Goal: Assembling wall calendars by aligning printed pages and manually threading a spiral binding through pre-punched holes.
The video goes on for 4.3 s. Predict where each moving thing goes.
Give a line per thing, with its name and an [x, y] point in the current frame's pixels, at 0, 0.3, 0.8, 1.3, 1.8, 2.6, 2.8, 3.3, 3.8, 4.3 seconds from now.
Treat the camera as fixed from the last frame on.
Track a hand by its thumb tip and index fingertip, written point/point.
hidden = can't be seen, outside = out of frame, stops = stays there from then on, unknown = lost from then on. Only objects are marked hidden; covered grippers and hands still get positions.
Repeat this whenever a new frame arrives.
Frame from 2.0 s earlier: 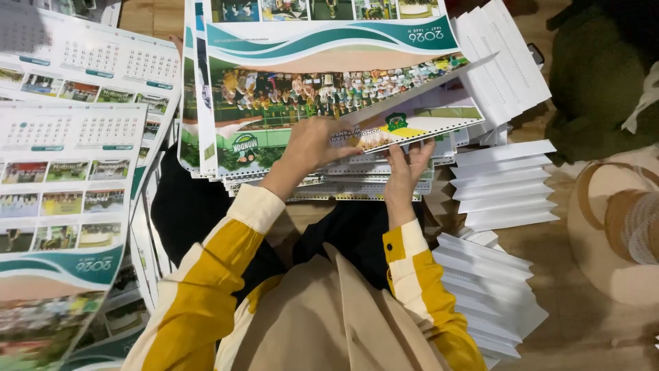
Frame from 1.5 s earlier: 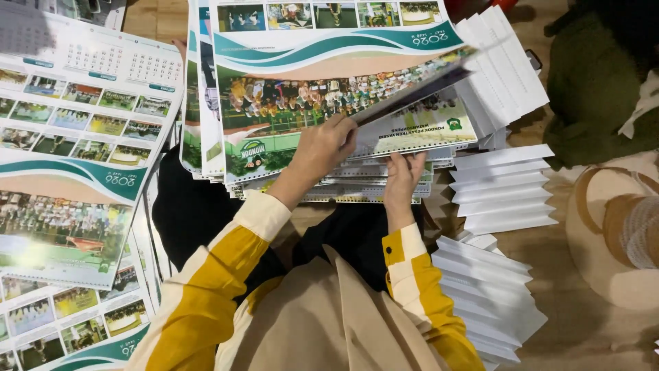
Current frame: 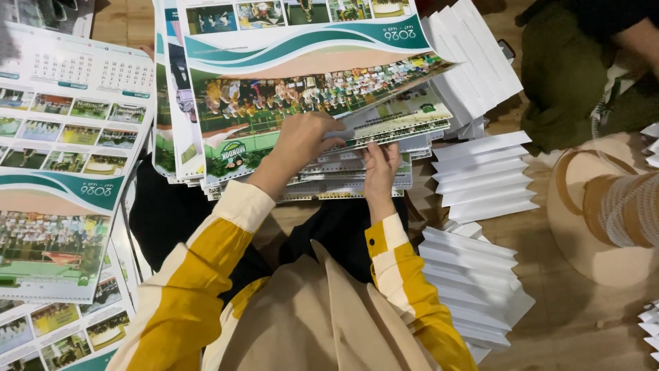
2026 wall calendar page set: [309, 52] [306, 55] [309, 47] [299, 40] [301, 22] [298, 132] [285, 117] [298, 62] outside [345, 16]
left hand: [341, 140]/[344, 131] [309, 80]/[314, 70] [320, 124]/[341, 119] [299, 69]/[315, 49] [330, 220]/[331, 221] [177, 227]/[170, 234] [188, 237]/[184, 224] [187, 161]/[168, 137] [167, 65]/[97, 26] [178, 86]/[113, 57]
right hand: [371, 146]/[381, 136] [374, 145]/[385, 155] [374, 140]/[383, 134] [404, 144]/[382, 167] [377, 154]/[384, 145] [462, 238]/[438, 223] [406, 209]/[407, 200] [424, 143]/[427, 142] [437, 100]/[482, 90] [424, 126]/[448, 116]

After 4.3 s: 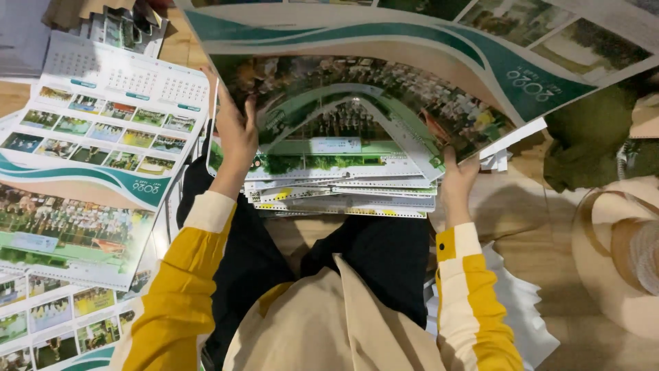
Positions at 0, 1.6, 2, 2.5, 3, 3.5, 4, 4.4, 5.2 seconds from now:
2026 wall calendar page set: [386, 46] [294, 134] [333, 121] [333, 121] [333, 121] [333, 121] [332, 121] [334, 122] [329, 125]
white spiral binding wire: hidden hidden [445, 237] [381, 227] [401, 230] [404, 215] [399, 214] [398, 214] [393, 214]
left hand: [247, 94]/[206, 68] [192, 146]/[177, 172] [366, 221]/[369, 208] [369, 224]/[372, 221] [370, 222]/[371, 217] [363, 208]/[365, 211] [360, 204]/[362, 212] [360, 204]/[361, 213] [358, 206]/[349, 216]
right hand: [450, 143]/[472, 137] [448, 267]/[457, 254] [455, 225]/[453, 218] [391, 226]/[389, 221] [417, 224]/[410, 219] [416, 211]/[412, 211] [410, 207]/[407, 212] [409, 206]/[407, 214] [405, 208]/[407, 208]

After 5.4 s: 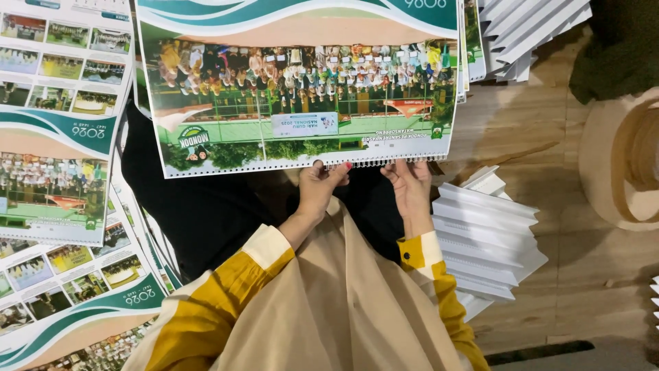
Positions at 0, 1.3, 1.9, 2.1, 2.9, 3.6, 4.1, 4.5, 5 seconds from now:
2026 wall calendar page set: [299, 46] [300, 60] [289, 73] [289, 73] [289, 73] [289, 73] [276, 49] [273, 49] [280, 46]
white spiral binding wire: [389, 162] [410, 146] [407, 139] stops
white spiral binding wire: hidden hidden hidden [428, 253] [227, 212] [208, 184] [200, 178] [197, 177] [211, 175]
left hand: [348, 165]/[333, 175] [354, 147]/[348, 159] [353, 189]/[356, 187] [336, 203]/[340, 195] [257, 201]/[259, 187] [225, 182]/[230, 172] [215, 170]/[224, 174] [213, 169]/[222, 175] [206, 167]/[215, 176]
right hand: [398, 160]/[404, 157] [453, 171]/[447, 171] [428, 276]/[439, 265] [425, 251]/[428, 250] [242, 223]/[247, 220] [285, 164]/[281, 162] [275, 158]/[277, 170] [274, 158]/[281, 173] [286, 156]/[291, 163]

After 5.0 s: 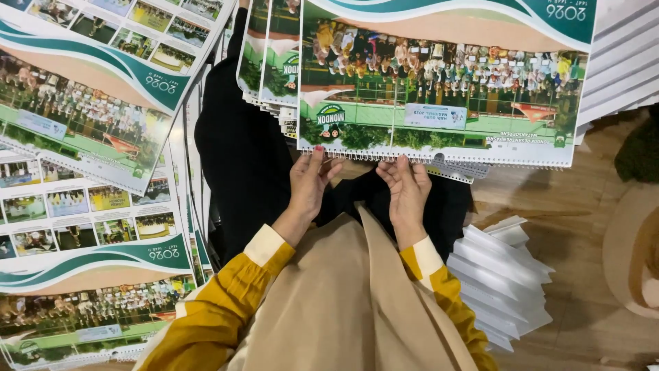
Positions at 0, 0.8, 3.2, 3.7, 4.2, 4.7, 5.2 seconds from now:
2026 wall calendar page set: [443, 52] [443, 44] [124, 55] stops
2026 wall calendar page set: [282, 52] [282, 52] [422, 11] [435, 12] [431, 17] stops
white spiral binding wire: [364, 157] [364, 160] hidden [65, 189] stops
left hand: [323, 148]/[323, 158] [329, 153]/[324, 156] [35, 138]/[15, 164] [418, 110]/[448, 81] [417, 113]/[431, 111] [414, 142]/[418, 117] [427, 94]/[473, 80]
right hand: [401, 157]/[402, 165] [394, 157]/[397, 163] [473, 153]/[482, 134] [543, 125]/[553, 114] [501, 150]/[514, 138] [514, 148]/[531, 140] [518, 138]/[532, 131]

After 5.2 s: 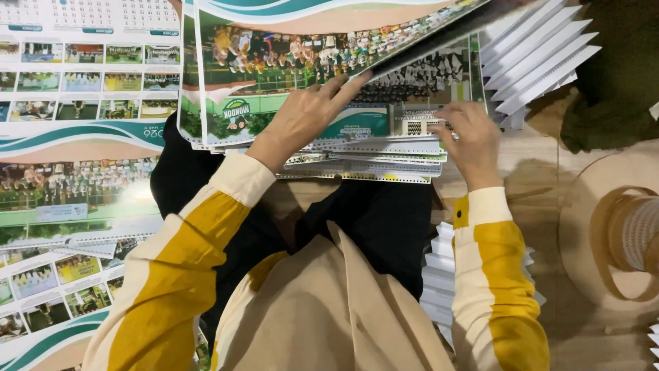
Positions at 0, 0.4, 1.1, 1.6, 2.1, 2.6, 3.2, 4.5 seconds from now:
2026 wall calendar page set: [329, 36] [336, 40] [338, 33] [336, 24] [334, 21] [330, 29] [323, 24] [316, 33]
left hand: [334, 98]/[362, 77] [346, 117]/[356, 114] [361, 124]/[364, 105] [355, 95]/[354, 92] [314, 25]/[322, 23] [341, 169]/[379, 163] [167, 155]/[164, 143] [201, 124]/[193, 113]
right hand: [431, 122]/[441, 114] [425, 127]/[432, 124] [414, 107]/[413, 114] [402, 111]/[410, 109] [416, 120]/[411, 139] [492, 130]/[473, 120] [457, 144]/[478, 126] [431, 95]/[443, 100]

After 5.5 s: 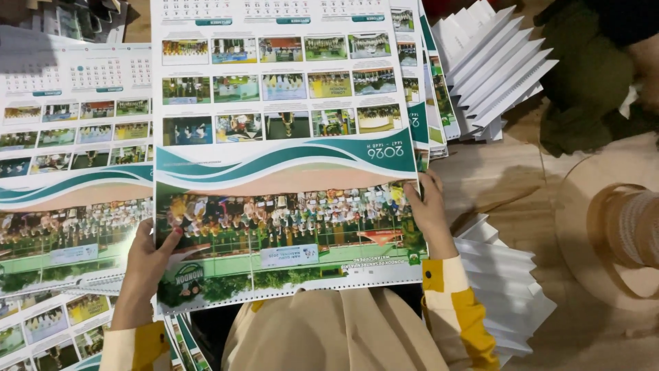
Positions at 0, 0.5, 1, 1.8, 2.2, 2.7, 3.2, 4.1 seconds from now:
2026 wall calendar page set: [286, 126] [286, 121] [267, 127] [265, 127] [276, 110] [286, 79] [281, 86] [297, 116]
left hand: [179, 231]/[168, 224] [175, 233]/[164, 224] [157, 245]/[145, 229] [156, 245]/[144, 228] [166, 221]/[150, 208] [177, 176]/[160, 169] [163, 180]/[159, 174] unknown
right hand: [408, 185]/[410, 173] [405, 171]/[408, 163] [393, 171]/[395, 157] [398, 177]/[396, 179] [416, 170]/[413, 176] [435, 132]/[430, 115] [417, 153]/[411, 163] [465, 134]/[472, 120]

